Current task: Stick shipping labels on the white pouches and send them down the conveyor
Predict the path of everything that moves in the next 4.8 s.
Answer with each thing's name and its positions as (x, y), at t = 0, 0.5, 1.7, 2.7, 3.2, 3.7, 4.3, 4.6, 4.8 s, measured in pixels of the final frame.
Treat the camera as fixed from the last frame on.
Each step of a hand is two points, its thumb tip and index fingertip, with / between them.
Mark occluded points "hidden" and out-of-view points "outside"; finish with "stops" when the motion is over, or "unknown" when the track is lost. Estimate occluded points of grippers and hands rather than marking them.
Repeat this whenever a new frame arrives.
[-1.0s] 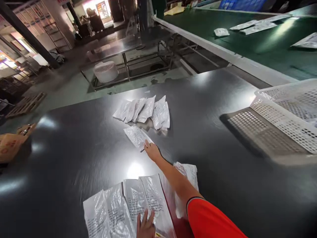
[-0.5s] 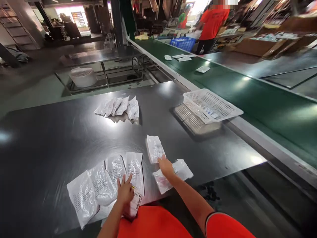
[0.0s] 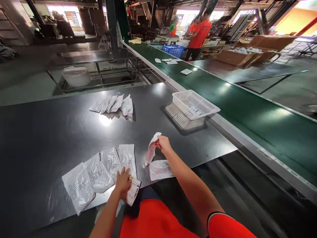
white pouch: (147, 147) (146, 155) stops
white pouch: (161, 170) (166, 171) (155, 153) (158, 153) (160, 150) stops
strip of shipping labels: (132, 190) (136, 186) (138, 182) (151, 182) (149, 169) (163, 176) (170, 174) (176, 186) (167, 186)
left hand: (129, 178)/(130, 180) (132, 176)/(133, 178) (133, 178)/(133, 183) (146, 178)/(148, 179) (143, 162)/(144, 168) (161, 171)/(159, 174) (173, 178)/(171, 187) (182, 192)/(182, 198) (171, 190)/(172, 193)

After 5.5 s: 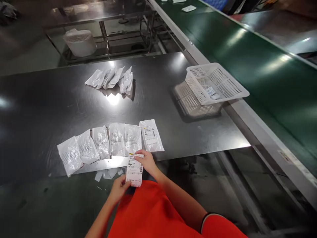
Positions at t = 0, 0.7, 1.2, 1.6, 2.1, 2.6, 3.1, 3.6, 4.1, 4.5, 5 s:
white pouch: (101, 142) (101, 142) (101, 142) (101, 142) (101, 142) (101, 142) (101, 142) (103, 140) (109, 140) stops
strip of shipping labels: (135, 169) (129, 166) (123, 177) (109, 173) (110, 166) (116, 161) (106, 171) (92, 155) (87, 155) (104, 164) (104, 158)
left hand: (132, 179)/(134, 175) (128, 169)/(129, 175) (122, 189)/(125, 191) (108, 188)/(113, 184) (109, 158)/(107, 162) (114, 167)/(116, 170) (106, 182)/(110, 181) (95, 165)/(97, 162) (85, 165)/(89, 161) (104, 177)/(108, 171) unknown
right hand: (134, 157)/(134, 155) (132, 132)/(132, 133) (126, 142)/(128, 134) (116, 147)/(114, 146) (112, 158)/(111, 158) (117, 129)/(118, 131) (111, 142)/(113, 134) (106, 148)/(103, 139) (109, 150)/(108, 142) (100, 150)/(103, 148) (104, 153)/(104, 152)

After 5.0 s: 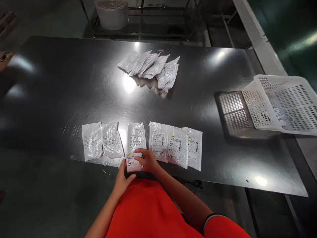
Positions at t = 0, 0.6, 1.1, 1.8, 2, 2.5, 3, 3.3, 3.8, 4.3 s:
strip of shipping labels: (134, 163) (138, 169) (119, 171) (109, 176) (106, 167) (116, 170) (93, 165) (94, 173) (85, 168) (92, 166)
right hand: (134, 157)/(133, 155) (135, 131)/(135, 133) (129, 145)/(129, 135) (105, 164)/(107, 159) (106, 160)/(106, 161) (110, 132)/(111, 129) (111, 148)/(111, 138) (98, 160)/(99, 153) (87, 161)/(87, 161) (92, 131)/(95, 129)

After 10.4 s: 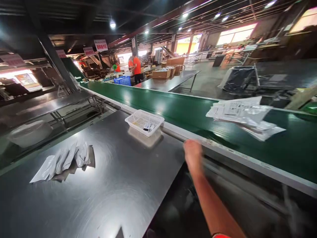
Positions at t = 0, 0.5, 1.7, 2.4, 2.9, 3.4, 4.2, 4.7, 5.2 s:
strip of shipping labels: hidden outside (35, 180) (73, 175) outside hidden outside outside outside
pile of white pouches: (62, 162) (62, 162) (69, 155) (88, 164) (123, 178) (124, 176) stops
white pouch: hidden hidden hidden hidden (101, 226) (101, 226) outside (111, 190) (39, 208)

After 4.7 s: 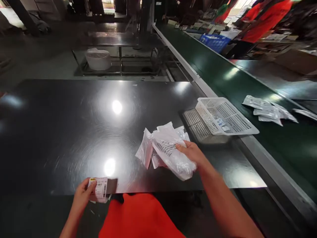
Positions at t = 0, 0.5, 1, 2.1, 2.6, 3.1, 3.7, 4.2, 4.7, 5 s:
strip of shipping labels: (99, 190) (86, 195) (75, 211) (106, 194) (104, 201) (113, 199) (125, 196) (131, 196) (140, 191) (134, 193)
white pouch: (172, 155) (178, 139) (111, 170) (104, 166) (103, 168) (100, 168) stops
white pouch: hidden hidden (154, 152) (144, 167) (121, 171) (120, 167) (119, 163) stops
white pouch: hidden hidden hidden hidden (153, 151) (153, 150) (136, 166) (134, 162) (135, 161) (132, 161)
white pouch: hidden hidden hidden hidden hidden hidden (159, 152) (159, 152) (158, 154) (147, 164)
left hand: (97, 183)/(97, 186) (85, 186)/(85, 190) (75, 200)/(78, 202) (103, 186)/(105, 186) (101, 196)/(101, 199) unknown
right hand: (169, 147)/(170, 150) (171, 132)/(173, 131) (124, 176)/(124, 176) (131, 151)/(132, 150) (120, 190)/(119, 171) (157, 160)/(160, 153) (140, 171)/(137, 165) (124, 164)/(125, 151) (158, 160)/(160, 158) (149, 166)/(151, 162)

